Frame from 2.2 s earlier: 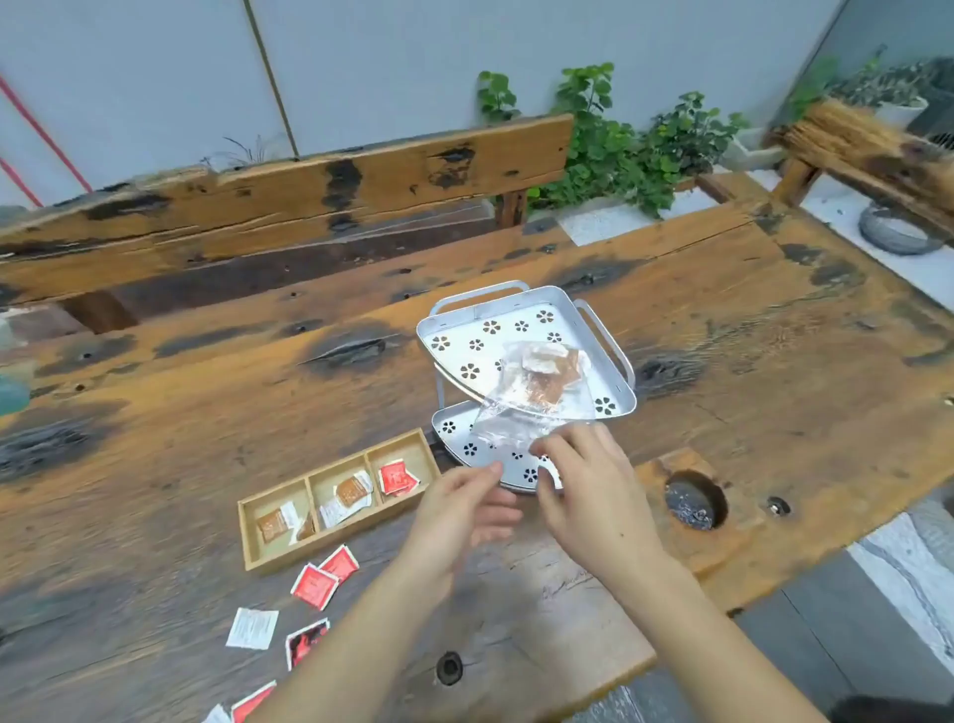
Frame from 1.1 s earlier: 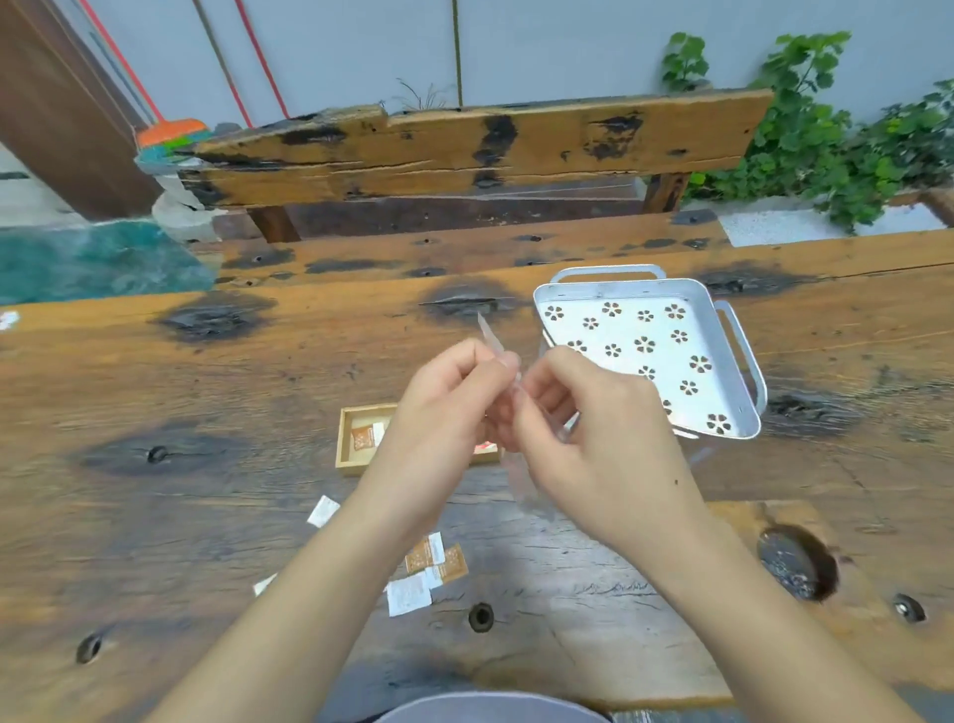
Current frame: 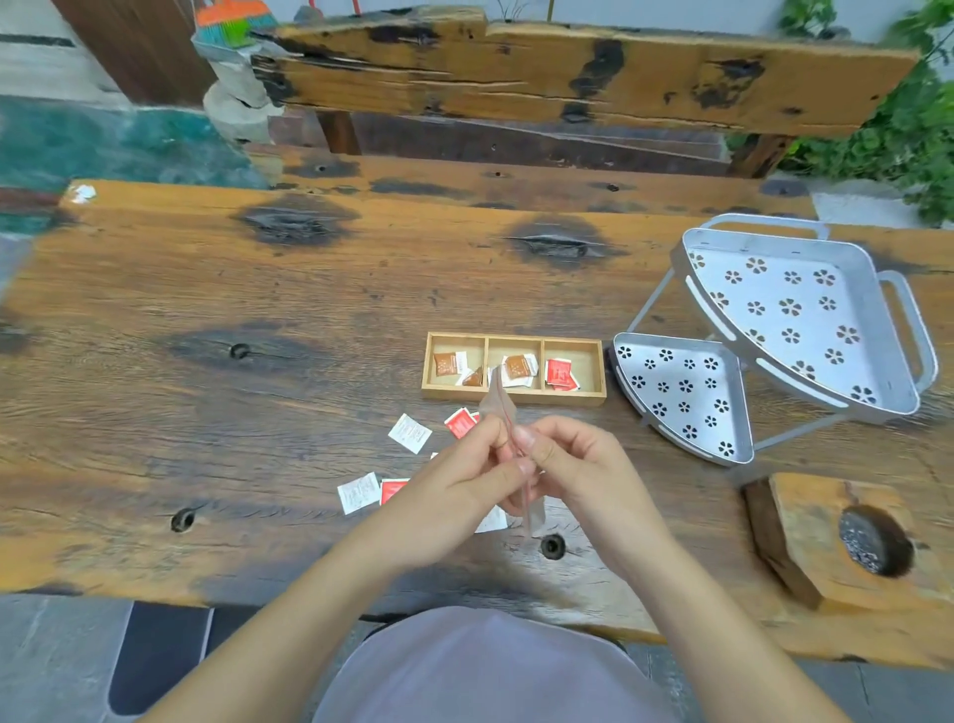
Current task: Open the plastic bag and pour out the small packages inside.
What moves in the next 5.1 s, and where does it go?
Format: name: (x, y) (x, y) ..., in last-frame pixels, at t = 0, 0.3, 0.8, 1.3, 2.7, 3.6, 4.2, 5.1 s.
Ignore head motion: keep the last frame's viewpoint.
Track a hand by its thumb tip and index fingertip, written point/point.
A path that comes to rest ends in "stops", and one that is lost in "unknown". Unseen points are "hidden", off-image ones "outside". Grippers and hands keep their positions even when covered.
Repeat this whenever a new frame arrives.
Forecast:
clear plastic zip bag: (513, 447) (526, 459) (531, 467) (540, 473) (543, 427) (545, 397) (567, 491) (483, 353)
bunch of brown and white packets: hidden hidden hidden hidden (549, 422) (513, 447) (540, 481) (481, 380)
left hand: (534, 462)/(507, 477) (525, 437)/(522, 472) (525, 419)/(545, 464) (540, 421)/(526, 461) (472, 404)/(473, 446) (464, 369)/(515, 398) (439, 390)/(473, 403) (439, 333)/(475, 354)
right hand: (512, 430)/(508, 457) (531, 417)/(525, 461) (530, 449)/(529, 464) (543, 425)/(557, 458) (600, 413)/(606, 433) (575, 351)/(534, 371) (623, 449)/(564, 455) (492, 398)/(486, 379)

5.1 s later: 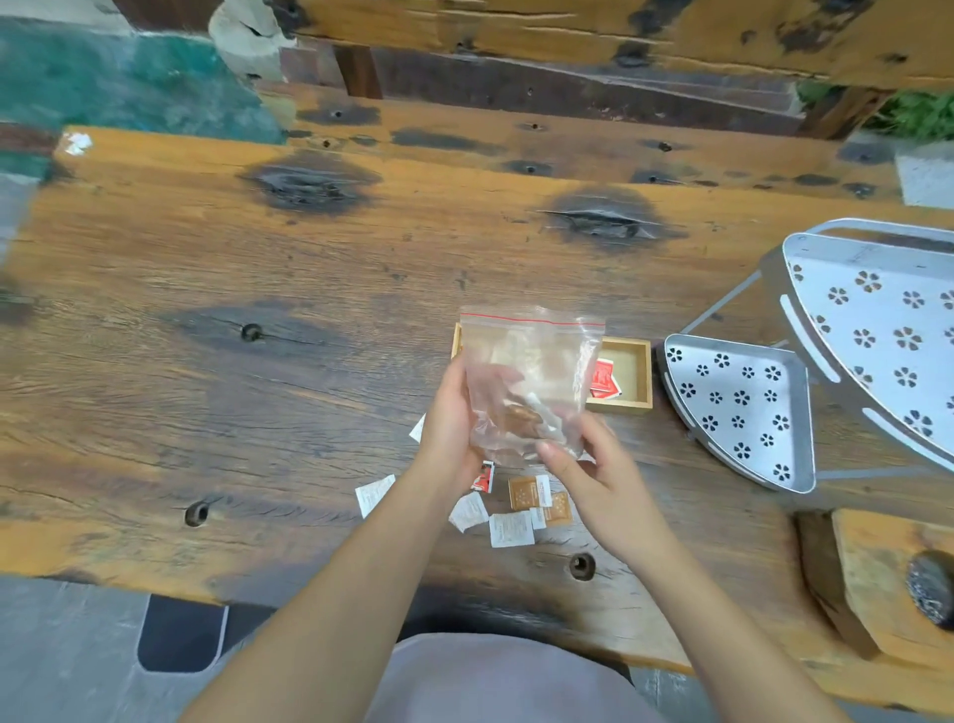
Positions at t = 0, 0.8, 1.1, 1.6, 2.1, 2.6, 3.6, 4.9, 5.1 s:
clear plastic zip bag: (528, 385) (506, 409) (500, 406) (501, 391) (502, 383) (497, 374) (545, 367) (562, 380) (562, 381)
bunch of brown and white packets: (525, 417) (521, 467) (521, 456) (520, 440) (516, 430) (508, 414) (563, 438) (557, 376) (554, 372)
left hand: (475, 353)/(517, 383) (471, 379)/(516, 395) (461, 381)/(507, 392) (469, 382)/(509, 394) (473, 383)/(508, 389) (472, 373)/(511, 382) (505, 359)/(536, 363) (538, 383)/(577, 390) (536, 380)/(579, 387)
right hand: (538, 444)/(532, 422) (504, 442)/(509, 420) (504, 441)/(523, 415) (506, 420)/(516, 398) (504, 406)/(514, 382) (499, 393)/(510, 370) (546, 407)/(559, 382) (579, 390)/(577, 373) (585, 397)/(574, 375)

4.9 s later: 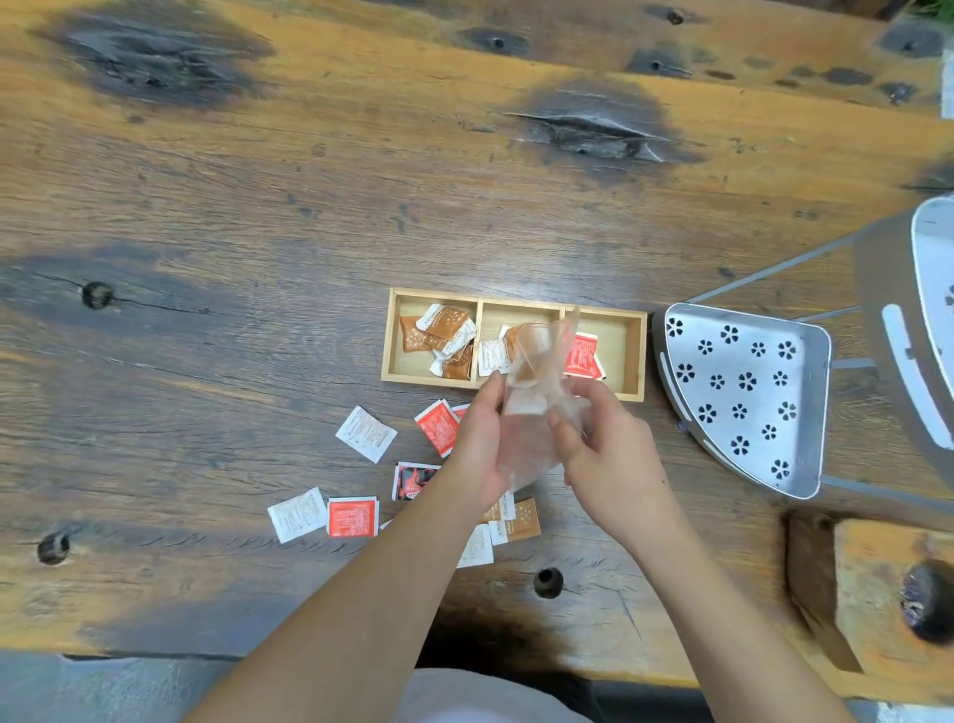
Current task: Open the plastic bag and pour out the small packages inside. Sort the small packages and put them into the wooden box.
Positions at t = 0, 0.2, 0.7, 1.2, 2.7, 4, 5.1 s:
clear plastic zip bag: (537, 402) (538, 406) (533, 413) (539, 412) (304, 465) (179, 453) (179, 453)
bunch of brown and white packets: (528, 358) (524, 353) (524, 334) stops
brown and white packet: (421, 532) (421, 532) (421, 532) (421, 532) (421, 532) hidden (395, 536)
left hand: (504, 379)/(556, 397) (501, 375)/(558, 394) (509, 369)/(549, 390) (510, 387)/(547, 404) (297, 560)/(285, 553) (208, 534)/(205, 529) (302, 521)/(289, 533)
right hand: (560, 413)/(558, 383) (567, 423)/(553, 387) (564, 423)/(554, 400) (585, 432)/(570, 413) (333, 466)/(333, 462) (301, 499)/(298, 499) (392, 540)/(416, 530)

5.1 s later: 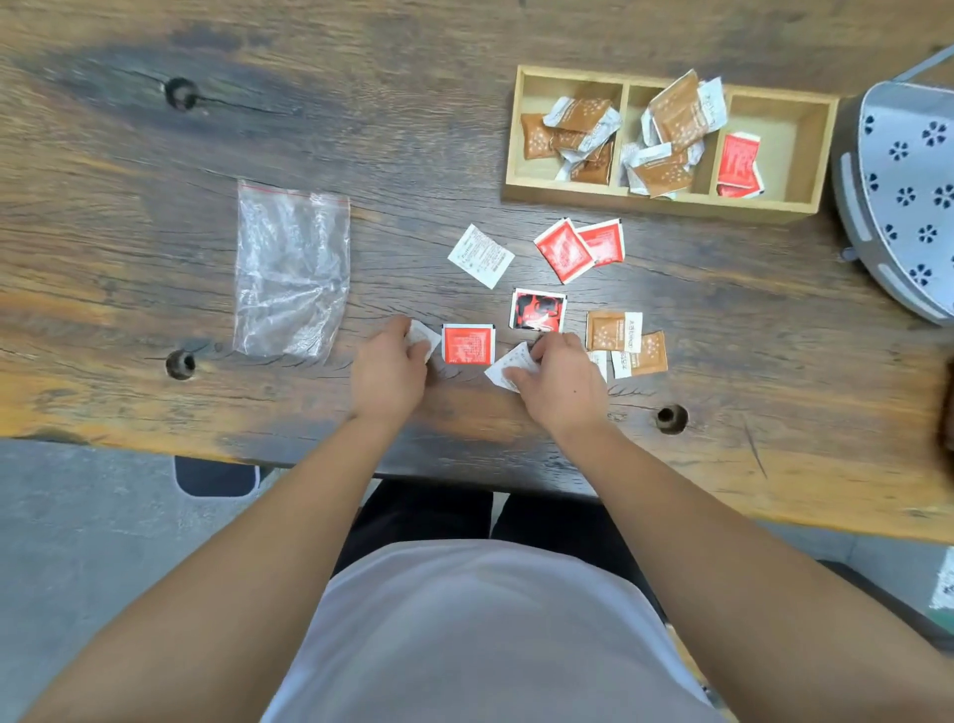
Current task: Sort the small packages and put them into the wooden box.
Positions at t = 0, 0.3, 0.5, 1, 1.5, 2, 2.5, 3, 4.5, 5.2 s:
brown and white packet: (423, 338) (445, 358) (494, 372) (529, 355) hidden hidden hidden hidden hidden hidden
brown and white packet: (511, 367) (508, 368) (534, 359) (550, 383) (582, 401) (553, 403) (609, 384) (612, 411) hidden hidden
brown and white packet: (598, 364) (598, 364) (598, 364) (598, 364) (598, 364) (598, 364) (610, 369) (616, 382) (591, 366) hidden
brown and white packet: (644, 355) (644, 355) (644, 355) (644, 355) (644, 350) (659, 350) (639, 358) (632, 385) (630, 360) (527, 363)
left hand: (419, 345)/(410, 353) (433, 357)/(441, 353) (485, 373)/(493, 364) (544, 374)/(539, 367) (567, 398)/(560, 403) (539, 398)/(532, 378) (585, 377)/(579, 368) (597, 403)/(582, 403) (575, 356)/(591, 339) (538, 351)/(533, 348)
right hand: (510, 368)/(534, 360) (507, 368)/(533, 377) (534, 368)/(541, 367) (575, 413)/(551, 410) (650, 377)/(641, 363) (584, 374)/(581, 339) (638, 371)/(654, 341) (621, 376)/(627, 369) (618, 355)/(604, 354) (565, 341)/(576, 346)

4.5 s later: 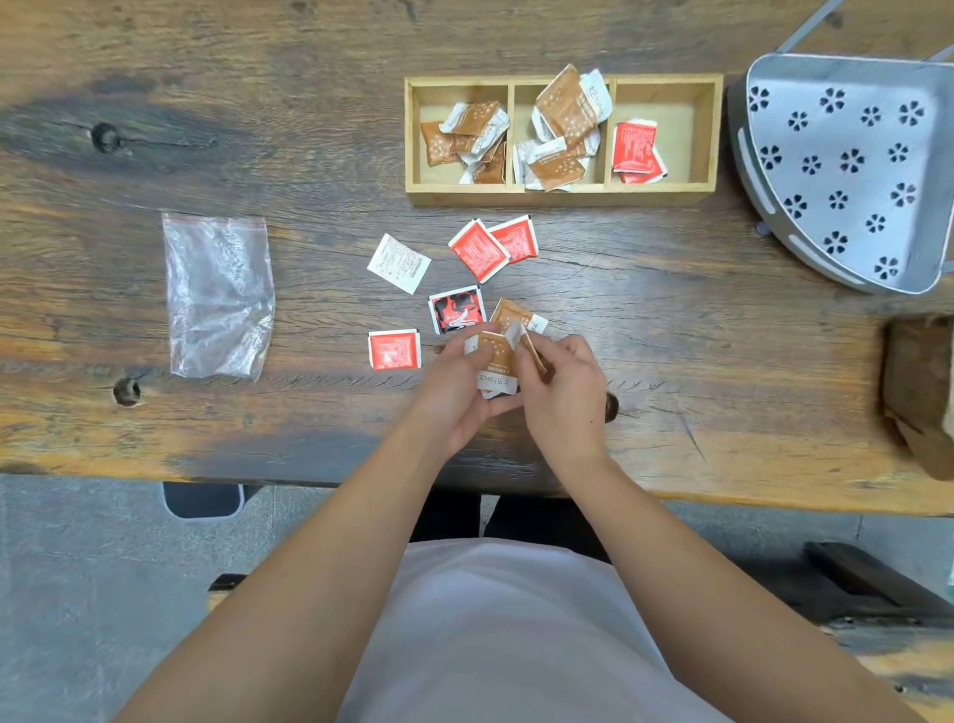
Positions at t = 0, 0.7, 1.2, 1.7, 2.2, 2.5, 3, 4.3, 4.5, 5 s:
brown and white packet: (534, 352) (445, 362) (394, 310) (407, 302) hidden hidden hidden hidden hidden hidden
brown and white packet: (517, 318) (517, 318) (507, 320) (443, 284) (347, 306) (338, 317) (360, 301) hidden hidden hidden
brown and white packet: (398, 262) (398, 262) (398, 262) (398, 262) (392, 257) (382, 275) (422, 250) (472, 147) (457, 127) (447, 119)
left hand: (490, 352)/(506, 334) (454, 350)/(455, 348) (414, 316)/(383, 272) (408, 272)/(412, 272) (353, 282)/(345, 283) (345, 290)/(335, 290) (364, 274)/(364, 278) (457, 157)/(462, 153) (443, 139)/(425, 129) (489, 171)/(489, 143)
right hand: (523, 348)/(513, 348) (476, 338)/(492, 342) (505, 340)/(527, 315) (444, 285)/(457, 285) (387, 273)/(408, 240) (386, 268)/(393, 267) (428, 270)/(422, 255) (481, 145)/(505, 141) (465, 119)/(477, 119) (534, 175)/(546, 122)

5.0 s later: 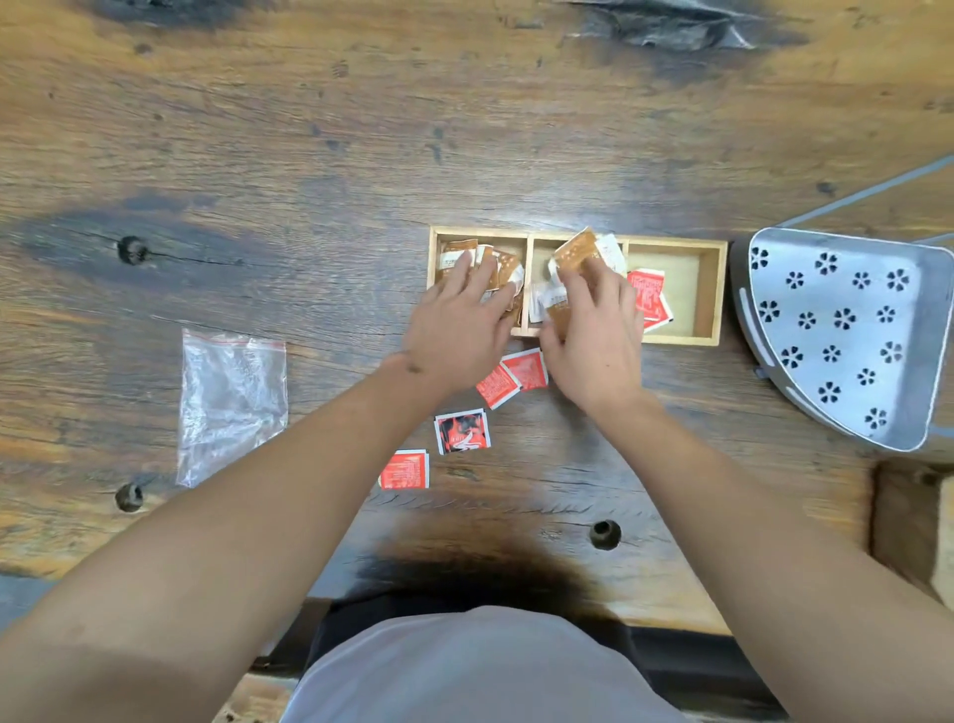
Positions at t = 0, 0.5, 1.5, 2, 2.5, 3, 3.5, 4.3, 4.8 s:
bunch of brown and white packets: (578, 265) (576, 285) stops
red packet: (404, 470) (404, 470) (404, 470) (405, 468) (406, 462) (427, 433) (469, 452) (475, 443) (477, 457)
red packet: (496, 385) (496, 385) (496, 385) (489, 379) (481, 374) (471, 434) (474, 454) (470, 445) (474, 461)
red packet: (526, 370) (526, 370) (526, 370) (526, 370) (526, 370) (526, 370) (526, 370) (511, 383) (516, 435)
black and red packet: (462, 431) (462, 431) (462, 431) (462, 431) (462, 431) (462, 431) (462, 431) (482, 427) (493, 467)
left hand: (506, 318)/(507, 285) (534, 323)/(539, 310) (540, 441)/(552, 421) (393, 465)/(377, 489) (436, 477)/(420, 454) (411, 442)/(427, 449) (477, 452)/(482, 445) (447, 423)/(453, 410) (476, 457)/(472, 447)
right hand: (550, 324)/(562, 276) (572, 315)/(594, 256) (608, 319)/(609, 298) (494, 384)/(515, 362) (479, 383)/(502, 369) (475, 428)/(481, 440) (477, 460)/(494, 453) (523, 380)/(523, 350) (516, 423)/(539, 430)

